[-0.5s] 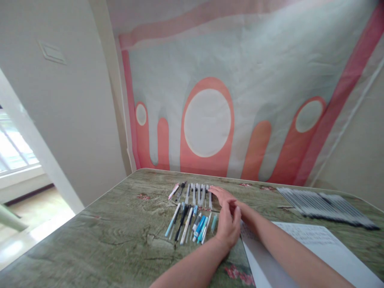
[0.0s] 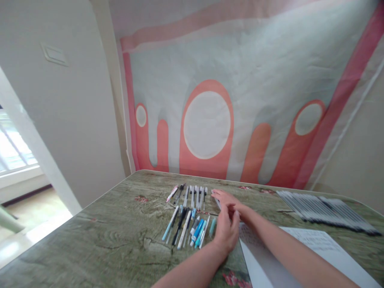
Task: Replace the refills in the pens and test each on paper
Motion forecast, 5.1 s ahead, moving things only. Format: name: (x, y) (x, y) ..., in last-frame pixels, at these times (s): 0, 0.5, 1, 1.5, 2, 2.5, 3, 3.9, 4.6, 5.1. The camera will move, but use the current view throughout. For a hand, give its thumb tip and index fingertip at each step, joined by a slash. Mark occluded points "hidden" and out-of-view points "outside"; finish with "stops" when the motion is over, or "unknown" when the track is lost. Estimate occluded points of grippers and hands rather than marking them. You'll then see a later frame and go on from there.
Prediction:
translucent white pen barrel: (218, 203) (225, 205) (234, 207) (231, 206) (232, 197) (230, 199) (215, 191) (214, 192) (230, 198) (231, 200)
black ink refill: hidden hidden hidden hidden hidden hidden (232, 206) (239, 201) (245, 198) hidden
left hand: (237, 213)/(235, 205) (234, 209)/(233, 203) (232, 218)/(233, 204) (232, 214)/(227, 201) (232, 204)/(228, 201) (231, 197)/(234, 199) (210, 186)/(213, 189) (209, 187)/(210, 190) (225, 197)/(227, 199) (225, 199)/(226, 199)
right hand: (219, 200)/(210, 196) (234, 210)/(224, 204) (236, 205)/(238, 206) (237, 216)/(240, 216) (237, 207)/(241, 212) (234, 209)/(238, 211) (244, 217)/(244, 216) (252, 206)/(253, 206) (252, 197)/(254, 200) (257, 212)/(255, 210)

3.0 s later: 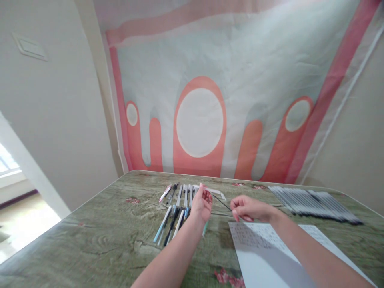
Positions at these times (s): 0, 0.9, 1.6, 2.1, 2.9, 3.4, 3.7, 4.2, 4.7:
translucent white pen barrel: (207, 190) (206, 191) (221, 197) stops
black ink refill: (223, 204) (230, 199) (237, 196) hidden hidden hidden hidden hidden hidden
black pen end plug: hidden (249, 210) (249, 210) (248, 207) (239, 198) stops
left hand: (202, 185)/(205, 187) (201, 186)/(202, 189) (217, 196)/(219, 197) stops
right hand: (235, 215)/(236, 214) (243, 203)/(244, 203) (243, 194)/(245, 197) (248, 209)/(247, 207) (241, 201)/(241, 199) (239, 199)/(239, 200) (237, 195)/(241, 205) (236, 198)/(240, 205) (237, 204)/(238, 201)

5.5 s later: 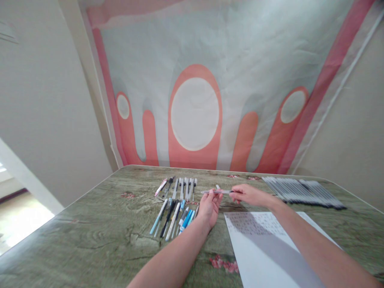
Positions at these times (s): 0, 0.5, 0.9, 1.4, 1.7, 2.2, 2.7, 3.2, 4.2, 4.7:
translucent white pen barrel: (217, 191) (217, 192) (218, 192) (217, 190) (217, 190) (217, 190) (216, 188) (216, 187) (262, 166) (312, 220)
black pen end plug: (232, 191) (232, 192) (233, 192) (233, 191) (231, 190) (230, 190) (230, 187) (230, 184) (283, 163) (340, 223)
white paper with writing: (282, 252) (282, 252) (282, 252) (282, 252) (282, 252) (282, 252) (282, 252) (282, 252) (296, 257) (282, 247)
left hand: (213, 190)/(214, 191) (213, 190)/(214, 190) (214, 190)/(215, 190) (214, 190)/(215, 189) (213, 190)/(214, 189) (213, 189)/(214, 189) (212, 187)/(213, 188) (212, 187)/(212, 186) (276, 245)/(278, 234) (288, 287)/(293, 260)
right hand: (231, 196)/(236, 201) (231, 188)/(234, 197) (232, 194)/(235, 192) (232, 190)/(235, 193) (230, 189)/(235, 197) (230, 187)/(233, 195) (230, 184)/(234, 194) (230, 181)/(232, 190) (262, 161)/(250, 167) (290, 216)/(289, 219)

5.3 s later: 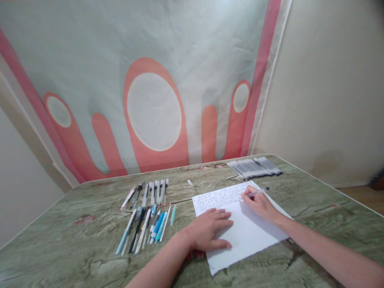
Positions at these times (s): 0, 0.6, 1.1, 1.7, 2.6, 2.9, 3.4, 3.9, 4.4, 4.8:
translucent white pen barrel: (255, 194) (255, 193) (255, 193) (254, 193) (248, 195) (205, 187) (187, 190) (203, 186) (211, 190) (211, 191)
black pen end plug: (267, 189) (267, 189) (267, 188) (267, 188) (261, 199) (210, 197) (191, 199) (207, 193) (220, 192) (220, 194)
right hand: (244, 195)/(247, 199) (244, 195)/(247, 199) (245, 195)/(248, 199) (245, 194)/(247, 199) (236, 190)/(232, 192) (198, 189)/(194, 184) (184, 189)/(180, 186) (193, 187)/(194, 181) (201, 192)/(203, 188) (202, 193)/(204, 190)

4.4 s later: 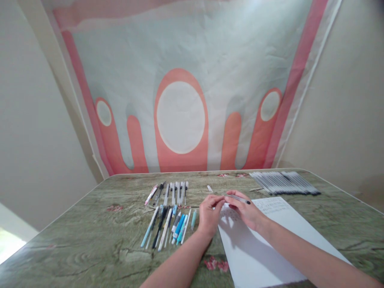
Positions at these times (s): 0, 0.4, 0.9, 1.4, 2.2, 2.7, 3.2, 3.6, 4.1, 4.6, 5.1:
translucent white pen barrel: (238, 198) (237, 199) (241, 200) (239, 208) (246, 200) (245, 199) (245, 199) (245, 199) (245, 199) (219, 189) (226, 198)
black pen end plug: (248, 202) (248, 204) (250, 204) (243, 227) (267, 201) (266, 200) (265, 198) (266, 198) (265, 197) (221, 196) (231, 210)
left hand: (224, 202)/(226, 199) (224, 202)/(227, 202) (222, 201)/(224, 202) (221, 198)/(222, 201) (219, 196)/(222, 203) (220, 198)/(222, 204) (221, 198)/(222, 204) (222, 200)/(222, 205) (222, 200)/(224, 205) (203, 192)/(209, 193) (212, 195)/(208, 193)
right hand: (227, 198)/(228, 194) (228, 200)/(228, 197) (229, 198)/(229, 196) (226, 201)/(228, 195) (234, 193)/(231, 198) (234, 194)/(232, 200) (233, 194)/(232, 200) (234, 195)/(232, 202) (233, 194)/(233, 203) (212, 190)/(212, 184) (216, 195)/(214, 190)

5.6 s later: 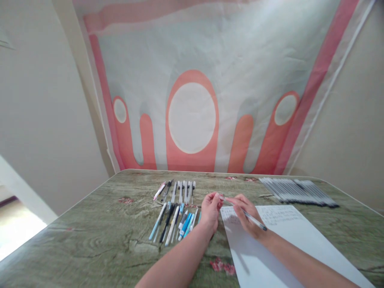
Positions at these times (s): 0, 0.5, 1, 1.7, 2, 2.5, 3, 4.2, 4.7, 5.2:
translucent white pen barrel: (249, 217) (245, 215) (243, 216) (225, 201) (225, 201) (224, 199) (224, 197) hidden hidden hidden
translucent pen cap: (222, 197) (226, 201) (225, 199) (217, 191) (217, 190) (218, 190) (218, 187) hidden hidden hidden
left hand: (219, 194)/(218, 196) (223, 196)/(223, 197) (229, 200)/(223, 196) (224, 196)/(215, 188) (224, 197)/(214, 188) (224, 197)/(214, 187) (225, 195)/(215, 185) (229, 199)/(219, 190) (230, 203)/(223, 194) (211, 201)/(209, 199)
right hand: (236, 208)/(227, 201) (233, 208)/(232, 207) (232, 209)/(230, 207) (234, 212)/(228, 209) (234, 213)/(228, 211) (234, 214)/(228, 212) (232, 212)/(226, 209) (272, 191)/(272, 193) (270, 190)/(273, 191) (242, 195)/(243, 196)

